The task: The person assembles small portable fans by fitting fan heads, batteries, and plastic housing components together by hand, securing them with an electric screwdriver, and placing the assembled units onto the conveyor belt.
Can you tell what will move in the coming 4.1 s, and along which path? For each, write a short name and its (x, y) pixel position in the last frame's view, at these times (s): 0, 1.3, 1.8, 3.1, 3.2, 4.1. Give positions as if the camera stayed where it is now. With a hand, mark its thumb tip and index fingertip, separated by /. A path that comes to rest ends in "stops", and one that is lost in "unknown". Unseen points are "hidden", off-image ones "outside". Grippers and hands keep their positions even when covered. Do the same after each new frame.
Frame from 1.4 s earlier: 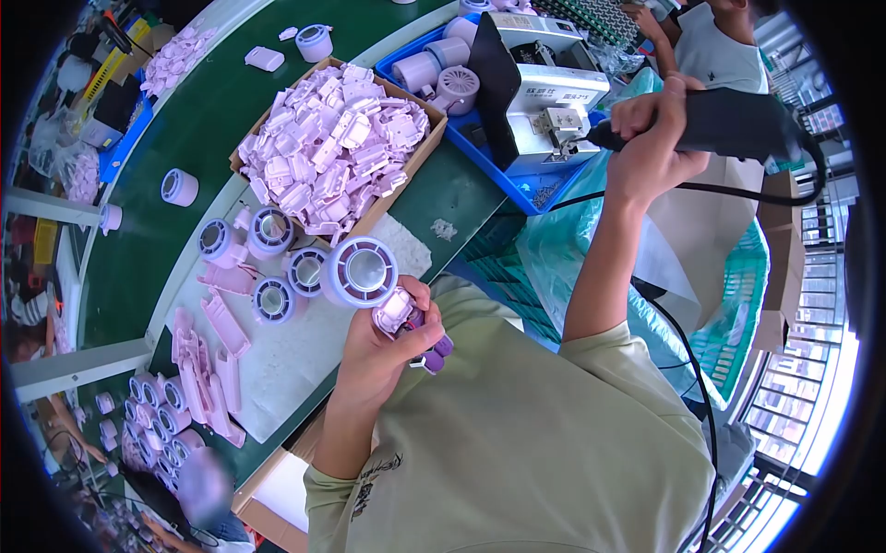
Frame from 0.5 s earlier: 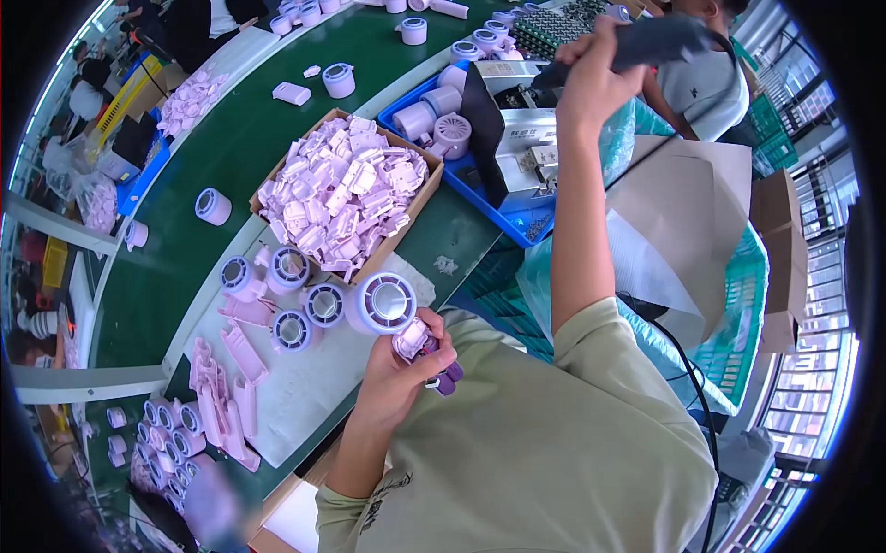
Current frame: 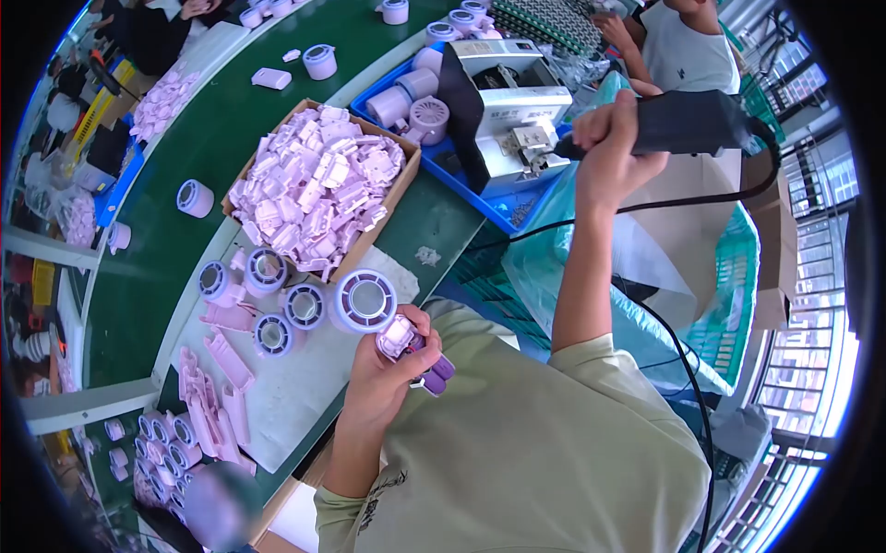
black electric screwdriver: (667, 124) (376, 438) (353, 427) (429, 352) (585, 236) (524, 66)
pink fan with purple battery: (388, 326) (398, 316) (394, 318) (360, 339) (290, 342) (189, 144)
round lilac fan head: (119, 236) (119, 236) (119, 236) (119, 236) (119, 236) (135, 154)
left hand: (433, 355)/(423, 320) (450, 351)/(430, 302) (452, 358)/(426, 301) (402, 353)/(406, 327) (324, 342)/(339, 327) (175, 133)/(170, 153)
right hand: (622, 88)/(625, 80) (628, 361)/(587, 302) (617, 362)/(578, 311) (655, 306)/(647, 126) (677, 234)/(658, 108) (536, 127)/(547, 100)

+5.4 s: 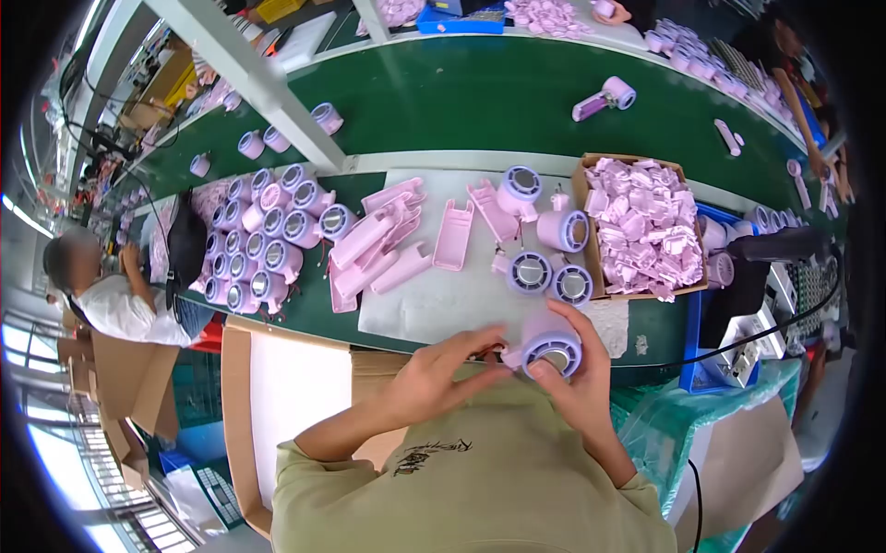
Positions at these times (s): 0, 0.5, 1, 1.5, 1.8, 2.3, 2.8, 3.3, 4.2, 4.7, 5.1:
black electric screwdriver: (778, 246) (778, 246) (778, 246) (778, 246) (778, 246) (778, 246) (778, 246) (778, 246) (803, 436) (800, 419) (754, 408)
round lilac fan head: (548, 347) (625, 308) (579, 288) (596, 274) (561, 242) (567, 227) (584, 242) (607, 305) (618, 289) (655, 321) (677, 310)
long pink handle shell: (453, 236) (462, 225) (515, 341) (523, 359) (506, 336) (544, 325) (548, 351) (570, 364) (538, 371) (561, 385) (603, 381)
small pink hinge cover: hidden hidden hidden hidden hidden (649, 257) (564, 299) (572, 315) (587, 343) (610, 361) (641, 348)
left hand: (497, 369)/(506, 339) (469, 228)/(448, 193) (533, 366)/(549, 336) (545, 347)/(585, 329) (493, 281)/(566, 284) (553, 301)/(583, 263) (561, 325)/(584, 281) (589, 358)/(621, 316) (581, 311)/(602, 333) (616, 332)/(624, 359) (644, 327)/(654, 354)
right hand: (529, 366)/(552, 305) (615, 319)/(641, 269) (587, 292)/(591, 249) (628, 296)/(640, 255) (678, 252)/(679, 224) (657, 276)/(664, 257) (586, 335)/(586, 311) (589, 366)/(569, 351) (810, 394)/(810, 394) (805, 388)/(804, 392) (794, 450)/(796, 424)

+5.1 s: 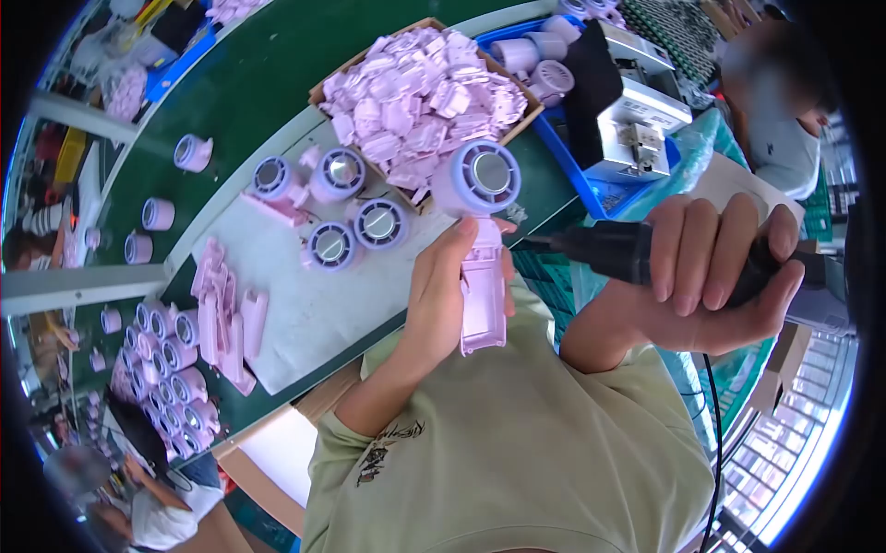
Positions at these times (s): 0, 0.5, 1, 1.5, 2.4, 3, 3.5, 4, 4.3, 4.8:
black electric screwdriver: (685, 263) (618, 264) (634, 259) (633, 257) (779, 118) (776, 192) (569, 1) (569, 1) (569, 1) (675, 82)
round lilac fan head: (478, 180) (467, 177) (465, 174) (461, 173) (431, 190) (390, 182) (337, 193) (316, 223) (314, 196) (330, 180)
long pink handle shell: (482, 293) (466, 302) (465, 301) (467, 296) (455, 310) (439, 301) (445, 269) (421, 261) (408, 289) (392, 298)
small pink hinge cover: (482, 242) (470, 252) (469, 250) (468, 246) (448, 258) (421, 249) (406, 232) (389, 239) (379, 242) (368, 241)
left hand: (461, 222)/(509, 233) (439, 221)/(509, 236) (439, 219)/(508, 233) (440, 219)/(505, 230) (425, 238)/(478, 239) (395, 234)/(449, 216) (365, 231)/(419, 170) (350, 252)/(382, 175) (342, 237)/(396, 189) (325, 237)/(385, 202)
right hand: (800, 279)/(785, 247) (780, 258)/(749, 233) (784, 257)/(766, 226) (784, 253)/(755, 229) (786, 82)/(773, 86) (777, 131)/(773, 132) (586, 198)/(660, 167) (415, 298)/(409, 274) (434, 288)/(432, 250) (657, 47)/(663, 40)

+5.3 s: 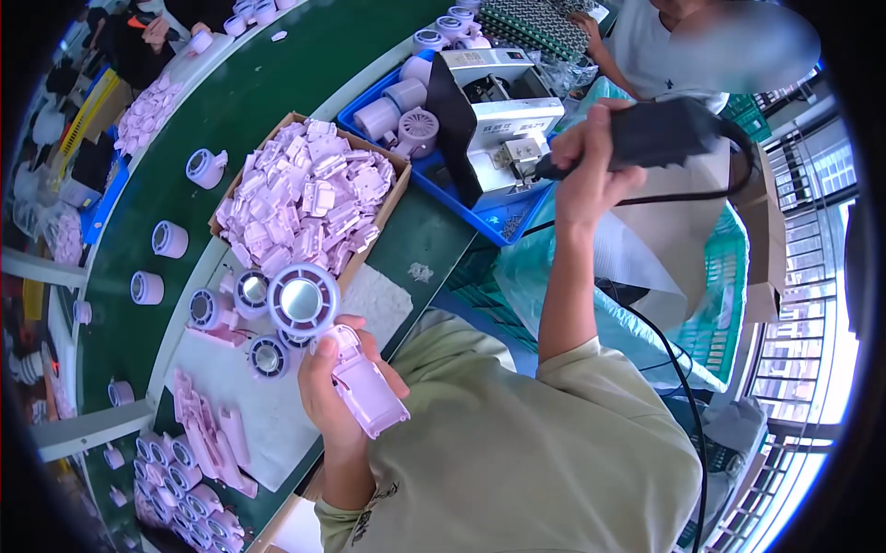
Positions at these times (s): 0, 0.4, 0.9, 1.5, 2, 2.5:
black electric screwdriver: (637, 138) (649, 189) (454, 387) (416, 404) (469, 342) (554, 132)
round lilac fan head: (305, 301) (352, 287) (357, 271) (353, 273) (292, 283) (120, 267)
long pink handle shell: (365, 388) (390, 381) (398, 366) (396, 369) (336, 382) hidden
small pink hinge cover: (345, 348) (375, 340) (384, 325) (381, 326) hidden hidden
left hand: (315, 343)/(356, 323) (349, 328)/(396, 319) (359, 310)/(401, 301) (346, 316)/(392, 302) (291, 328)/(323, 308) (127, 259)/(117, 280)
right hand: (601, 107)/(599, 101) (656, 153)/(635, 132) (610, 366)/(558, 332) (574, 422)/(539, 360) (642, 305)/(578, 221) (494, 155)/(503, 115)

